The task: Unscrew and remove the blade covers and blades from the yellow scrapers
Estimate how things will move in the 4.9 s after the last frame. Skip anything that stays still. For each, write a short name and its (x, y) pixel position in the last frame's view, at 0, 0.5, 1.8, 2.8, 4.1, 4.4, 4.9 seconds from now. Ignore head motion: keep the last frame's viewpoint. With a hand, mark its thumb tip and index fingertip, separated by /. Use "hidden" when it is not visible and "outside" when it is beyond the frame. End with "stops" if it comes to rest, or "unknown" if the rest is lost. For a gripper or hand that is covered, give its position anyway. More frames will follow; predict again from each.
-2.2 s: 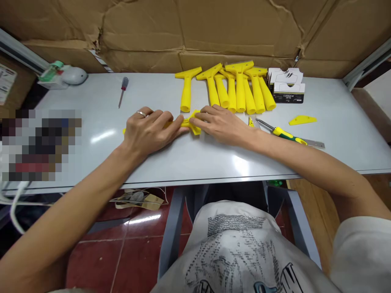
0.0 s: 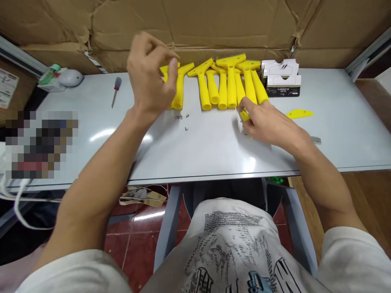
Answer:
yellow blade cover: (245, 119) (240, 131) (175, 114) (179, 131) (224, 129) (222, 124) (226, 105)
metal scraper blade: hidden hidden hidden (173, 135) (222, 115) (224, 108) (308, 135)
small metal screws: (181, 117) (181, 117) (185, 122) hidden (178, 125) stops
left hand: (176, 62)/(178, 62) (192, 81)/(199, 86) (175, 77)/(174, 63) (177, 86)/(177, 73) (202, 97)/(206, 87) (224, 118)/(218, 78) (224, 108)/(219, 90)
right hand: (248, 123)/(240, 115) (247, 133)/(239, 133) (183, 108)/(179, 116) (187, 126)/(186, 131) (229, 128)/(222, 113) (220, 121)/(223, 114) (319, 130)/(315, 129)

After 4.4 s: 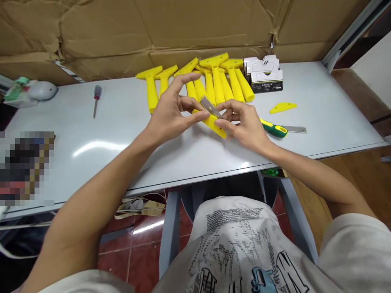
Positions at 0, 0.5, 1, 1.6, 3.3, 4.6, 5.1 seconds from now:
yellow scraper: (191, 86) (191, 86) (191, 86) (191, 86) (180, 73) (178, 73) (203, 130)
green and yellow screwdriver: (266, 126) (266, 126) (266, 126) (266, 126) (266, 126) (266, 126) (279, 81)
yellow blade cover: (211, 124) (216, 106) (235, 118) (286, 105) (266, 104) stops
metal scraper blade: (211, 107) (294, 125) (296, 129) stops
metal scraper blade: hidden hidden hidden hidden hidden (169, 1) (237, 129)
left hand: (212, 117)/(202, 78) (211, 107)/(204, 90) (223, 130)/(220, 114) (219, 124)/(224, 122) (173, 96)/(166, 84) (185, 84)/(190, 92) (208, 135)/(207, 134)
right hand: (208, 121)/(211, 113) (303, 119)/(300, 119) (223, 125)/(224, 119) (297, 102)/(298, 98) (170, 90)/(177, 89) (239, 125)/(235, 121) (276, 108)/(274, 79)

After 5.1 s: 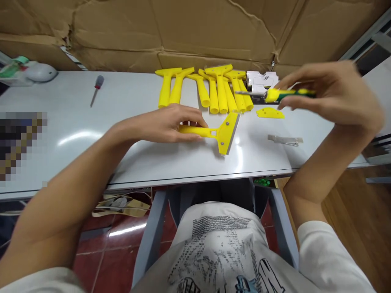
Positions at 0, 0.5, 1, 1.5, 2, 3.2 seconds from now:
green and yellow screwdriver: (276, 95) (267, 90) (251, 99) (251, 98) (245, 97) (247, 94)
metal scraper blade: (233, 134) (231, 145) (236, 142) (237, 139) (237, 137) (236, 135)
left hand: (205, 137)/(204, 136) (210, 137)/(218, 128) (211, 138)/(220, 130) (213, 136)/(219, 129) (214, 135)/(220, 126) (214, 135)/(218, 129)
right hand: (272, 119)/(272, 93) (262, 70)/(272, 70) (243, 88)/(258, 86) (250, 91)/(262, 88) (232, 93)/(243, 82) (241, 91)/(244, 83)

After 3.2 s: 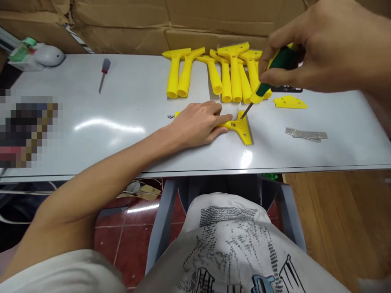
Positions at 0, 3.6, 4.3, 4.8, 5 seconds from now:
green and yellow screwdriver: (269, 80) (255, 83) (262, 96) (295, 105) (288, 112)
right hand: (261, 75)/(265, 66) (244, 96)/(240, 74) (250, 97)/(256, 78) (291, 105)/(294, 100) (284, 115)/(282, 110)

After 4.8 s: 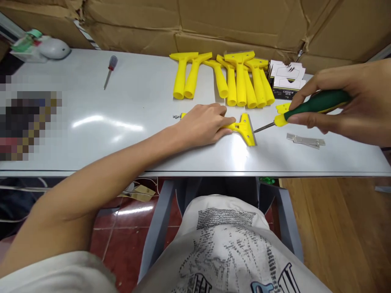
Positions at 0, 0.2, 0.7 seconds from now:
green and yellow screwdriver: (299, 112) (292, 118) (292, 117)
right hand: (295, 112)/(297, 107) (288, 121)/(285, 116) (284, 119)/(281, 118)

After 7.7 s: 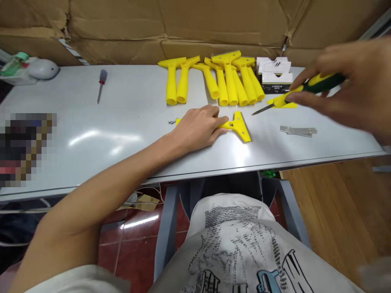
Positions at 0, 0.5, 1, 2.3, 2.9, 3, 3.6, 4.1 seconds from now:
yellow scraper: (219, 125) (212, 116) (192, 89) (167, 105) (170, 105) (172, 106) (179, 98) (183, 99)
green and yellow screwdriver: (298, 94) (273, 122) (269, 127) stops
left hand: (222, 128)/(223, 124) (219, 119)/(222, 114) (202, 94)/(195, 85) (190, 114)/(184, 112) (189, 115)/(187, 112) (191, 115)/(188, 112) (200, 106)/(195, 102) (203, 97)/(194, 102)
right hand: (281, 100)/(289, 86) (267, 108)/(265, 110) (220, 106)/(215, 98) (214, 129)/(195, 130) (211, 130)/(195, 124) (213, 130)/(194, 124) (224, 123)/(205, 108) (217, 125)/(201, 104)

